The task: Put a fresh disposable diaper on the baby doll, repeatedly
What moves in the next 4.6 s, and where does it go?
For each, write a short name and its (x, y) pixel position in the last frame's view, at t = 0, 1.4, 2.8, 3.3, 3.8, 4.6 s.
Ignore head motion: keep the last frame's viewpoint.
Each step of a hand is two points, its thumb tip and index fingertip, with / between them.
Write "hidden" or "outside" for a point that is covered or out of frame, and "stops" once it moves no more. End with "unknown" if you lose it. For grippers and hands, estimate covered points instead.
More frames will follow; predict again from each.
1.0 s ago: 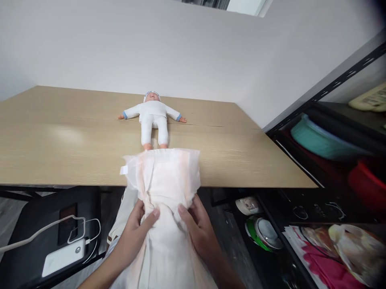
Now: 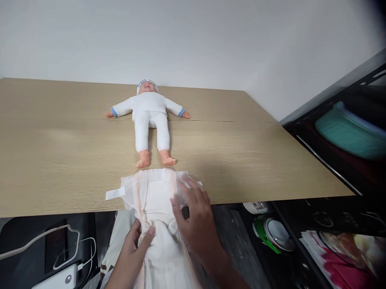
baby doll in white outfit: (150, 110) (150, 110) (146, 97) (143, 93) (147, 107) (146, 110)
white disposable diaper: (160, 225) (154, 201) hidden (150, 140) stops
left hand: (157, 225)/(154, 217) (161, 151)/(168, 151) (162, 110)/(162, 98) (160, 111)/(161, 100) (144, 137)/(149, 125) (126, 146)/(141, 145)
right hand: (172, 199)/(172, 181) (141, 194)/(143, 171) unknown

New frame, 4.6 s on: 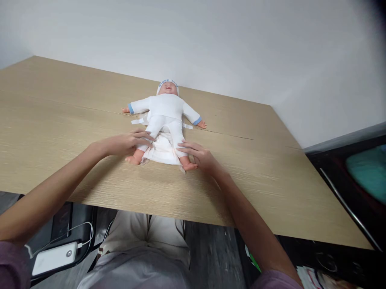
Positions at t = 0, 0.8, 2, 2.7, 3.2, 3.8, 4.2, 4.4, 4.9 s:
baby doll in white outfit: (165, 114) (167, 112) (167, 125) stops
white disposable diaper: (163, 148) (167, 130) (167, 139) (167, 144) (166, 143) (165, 144) (165, 141) (161, 140) (160, 141)
left hand: (139, 146)/(154, 148) (158, 121)/(156, 125) (155, 117)/(152, 125) (187, 146)/(184, 130) (184, 148)/(185, 120) (183, 146)/(185, 118) (172, 132)/(171, 114) (142, 132)/(138, 127) (139, 138)/(127, 141)
right hand: (189, 154)/(177, 150) (182, 129)/(179, 135) unknown

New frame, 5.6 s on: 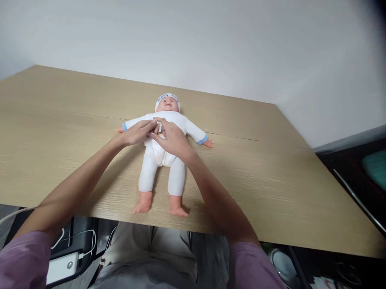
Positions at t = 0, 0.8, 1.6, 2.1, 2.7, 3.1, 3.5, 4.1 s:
left hand: (161, 120)/(154, 134) (157, 125)/(151, 128) (158, 175)/(151, 169) (162, 159)/(151, 161) (161, 158)/(152, 158) (159, 157)/(146, 145) unknown
right hand: (152, 134)/(153, 120) (161, 131)/(155, 120) (174, 177)/(172, 175) (167, 162)/(168, 164) (167, 163)/(171, 159) (172, 158)/(179, 157) (169, 158)/(173, 159) (169, 154)/(172, 158)

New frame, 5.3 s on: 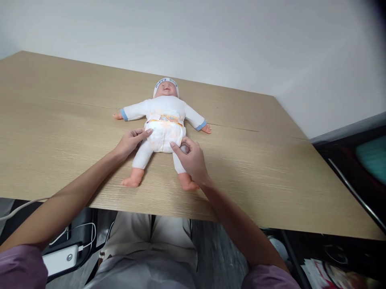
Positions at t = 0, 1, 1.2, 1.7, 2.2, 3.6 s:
baby doll in white outfit: (165, 118) (165, 118) (164, 118) (163, 120) (200, 287) outside
white disposable diaper: (164, 134) (164, 134) (163, 135) (163, 135) (163, 135) outside
left hand: (154, 130)/(150, 140) (144, 125)/(140, 126) (143, 118)/(139, 111) (147, 116)/(139, 112) outside/(136, 268) outside
right hand: (171, 142)/(177, 149) (191, 131)/(193, 126) (193, 122)/(198, 113) (186, 121)/(188, 118) (217, 215)/(205, 195) (177, 242)/(172, 232)

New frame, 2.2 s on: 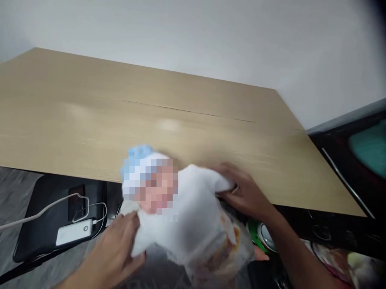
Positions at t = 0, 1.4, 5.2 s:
baby doll in white outfit: (196, 225) (165, 238) (151, 255)
white disposable diaper: (222, 253) (183, 258) (180, 211)
left hand: (142, 247)/(145, 226) (174, 253)/(172, 249) (185, 286)/(191, 266)
right hand: (212, 184)/(202, 169) (179, 213)/(175, 205) (206, 192)/(199, 194)

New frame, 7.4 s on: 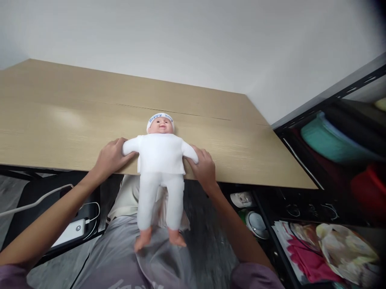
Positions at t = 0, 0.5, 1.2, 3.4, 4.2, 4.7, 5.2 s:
baby doll in white outfit: (161, 165) (160, 125) (163, 102) stops
white disposable diaper: (168, 210) (168, 210) hidden (169, 214) (158, 193) (160, 193) (159, 184)
left hand: (136, 152)/(128, 146) (141, 118)/(133, 115) (148, 101)/(139, 98) (169, 210)/(165, 207) (153, 197)/(145, 184) (155, 199)/(147, 189) (146, 195)/(147, 193)
right hand: (187, 156)/(190, 146) (181, 123)/(183, 118) (179, 106)/(183, 102) (177, 205)/(174, 199) (163, 190)/(160, 180) (165, 180)/(171, 159) (147, 170)/(153, 153)

